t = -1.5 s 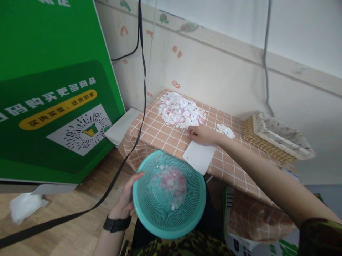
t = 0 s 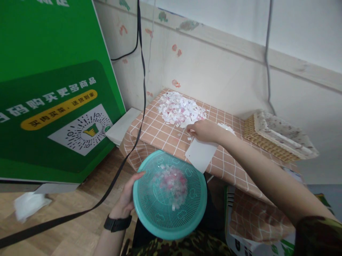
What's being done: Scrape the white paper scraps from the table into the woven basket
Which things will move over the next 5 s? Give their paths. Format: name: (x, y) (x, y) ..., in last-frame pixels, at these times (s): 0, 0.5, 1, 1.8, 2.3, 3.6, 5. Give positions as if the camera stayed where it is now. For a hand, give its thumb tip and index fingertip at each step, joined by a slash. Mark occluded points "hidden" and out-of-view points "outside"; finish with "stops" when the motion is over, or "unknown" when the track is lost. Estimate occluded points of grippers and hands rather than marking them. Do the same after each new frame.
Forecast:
teal plastic colander: (170, 195) (169, 195) (167, 193) (163, 191) (163, 192) (162, 191) hidden
white plastic scraper card: (201, 154) (212, 142) (203, 140) (195, 132) (191, 130) (188, 130) (179, 129)
left hand: (146, 174)/(147, 175) (144, 174)/(145, 176) (141, 173)/(142, 174) (137, 173)/(140, 174) stops
right hand: (192, 132)/(190, 134) (213, 131)/(217, 135) (211, 133)/(212, 137) (201, 128)/(203, 131) (198, 127)/(201, 131) (197, 128)/(199, 131) (187, 129)/(188, 129)

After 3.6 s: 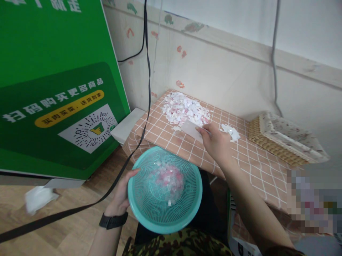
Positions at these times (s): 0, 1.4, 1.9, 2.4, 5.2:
white plastic scraper card: (192, 130) (183, 129) (179, 135) (184, 137) (252, 127)
right hand: (201, 128)/(203, 131) (190, 128)/(192, 129) (187, 134)/(188, 135) (193, 142)/(194, 141) (258, 131)/(255, 127)

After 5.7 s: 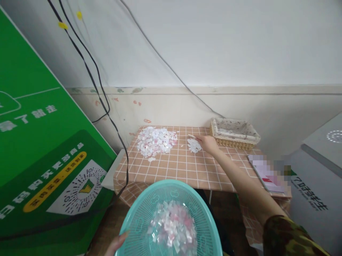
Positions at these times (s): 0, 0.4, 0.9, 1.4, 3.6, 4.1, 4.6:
teal plastic colander: hidden (183, 190) (196, 154) hidden (233, 138) stops
white plastic scraper card: (192, 137) (232, 143) (244, 150) (338, 149) (201, 139) (192, 141) (189, 148)
cloth-lined woven basket: (235, 134) (235, 134) (233, 131) (295, 111) hidden hidden (171, 234)
small pile of white paper scraps: (193, 146) (193, 146) (193, 146) (193, 146) (193, 146) (193, 148) (188, 158)
right hand: (197, 138)/(195, 135) (235, 135)/(232, 136) (238, 135)/(239, 137) (319, 118)/(320, 121) (206, 143)/(204, 139) (196, 143)/(194, 141) (195, 147)/(192, 146)

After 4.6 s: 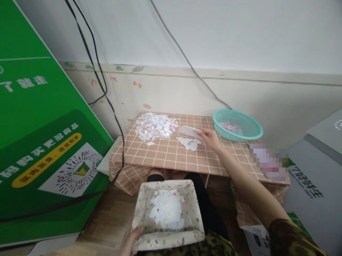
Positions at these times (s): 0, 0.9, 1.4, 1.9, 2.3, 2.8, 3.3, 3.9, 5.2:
white plastic scraper card: (190, 132) (213, 149) (207, 154) (200, 149) (193, 151) (196, 152) (191, 150) (199, 157) (190, 154)
cloth-lined woven basket: (168, 215) (184, 191) (181, 190) (182, 190) (182, 190) (182, 190) (182, 191) (182, 191) (173, 192)
small pile of white paper scraps: (189, 143) (187, 146) (185, 148) (183, 149) (183, 148) (183, 148) (183, 149) (184, 149) (180, 152)
left hand: (139, 222)/(143, 216) (162, 192)/(164, 187) (159, 191)/(162, 188) (160, 192)/(162, 187) (161, 193)/(162, 185) (160, 193)/(162, 184) (161, 193)/(161, 184) (160, 193)/(162, 185) (149, 191)/(151, 190)
right hand: (197, 132)/(194, 131) (222, 145)/(221, 143) (213, 146)/(211, 147) (208, 144)/(206, 142) (200, 146)/(197, 144) (205, 149)/(202, 148) (199, 149)/(196, 146) (208, 158)/(205, 155) (198, 147)/(196, 145)

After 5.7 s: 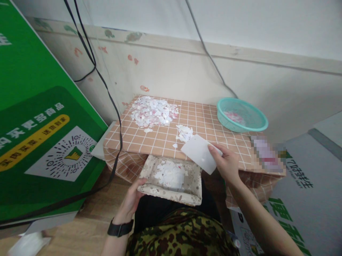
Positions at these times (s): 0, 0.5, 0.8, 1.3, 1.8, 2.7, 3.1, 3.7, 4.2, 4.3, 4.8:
white plastic scraper card: (200, 153) (189, 144) (198, 150) (209, 142) (206, 143) (193, 143) (189, 156) (204, 144) (199, 140) (199, 139) (195, 141)
right hand: (210, 147)/(207, 146) (198, 139)/(195, 136) (207, 142)/(204, 141) (216, 134)/(214, 134) (213, 136)/(210, 136) (201, 136)/(199, 134) (196, 147)/(192, 147) (212, 136)/(211, 136) (208, 132)/(207, 131) (207, 132)/(206, 131) (203, 131)/(202, 132)

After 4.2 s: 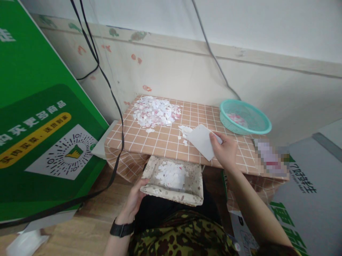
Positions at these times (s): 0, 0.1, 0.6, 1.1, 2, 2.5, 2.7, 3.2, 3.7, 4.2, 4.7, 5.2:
white plastic scraper card: (202, 142) (202, 141) (198, 142) (198, 144) (182, 128) (179, 120) (180, 124) (178, 122) (202, 134) (204, 137) (202, 130) (205, 127)
cloth-lined woven basket: (173, 181) (173, 181) (173, 181) (173, 181) (174, 182) (176, 183) (176, 183) (177, 183) (179, 182) stops
left hand: (149, 179)/(152, 173) (149, 179)/(152, 173) (149, 179)/(153, 173) (149, 179)/(152, 175) (149, 179)/(153, 173) (151, 180)/(155, 176) (151, 180)/(155, 172) (151, 180)/(155, 172) (156, 181)/(159, 172) (158, 188)/(159, 171) (158, 185)/(160, 174) (158, 184)/(159, 174)
right hand: (212, 133)/(210, 133) (210, 133)/(209, 132) (206, 133)/(205, 133) (206, 135)/(205, 135) (187, 123)/(185, 123) (183, 115)/(182, 115) (182, 118)/(181, 119) (182, 116)/(182, 115) (209, 127)/(208, 127) (208, 128)/(207, 128) (205, 121)/(204, 121) (211, 120)/(209, 119)

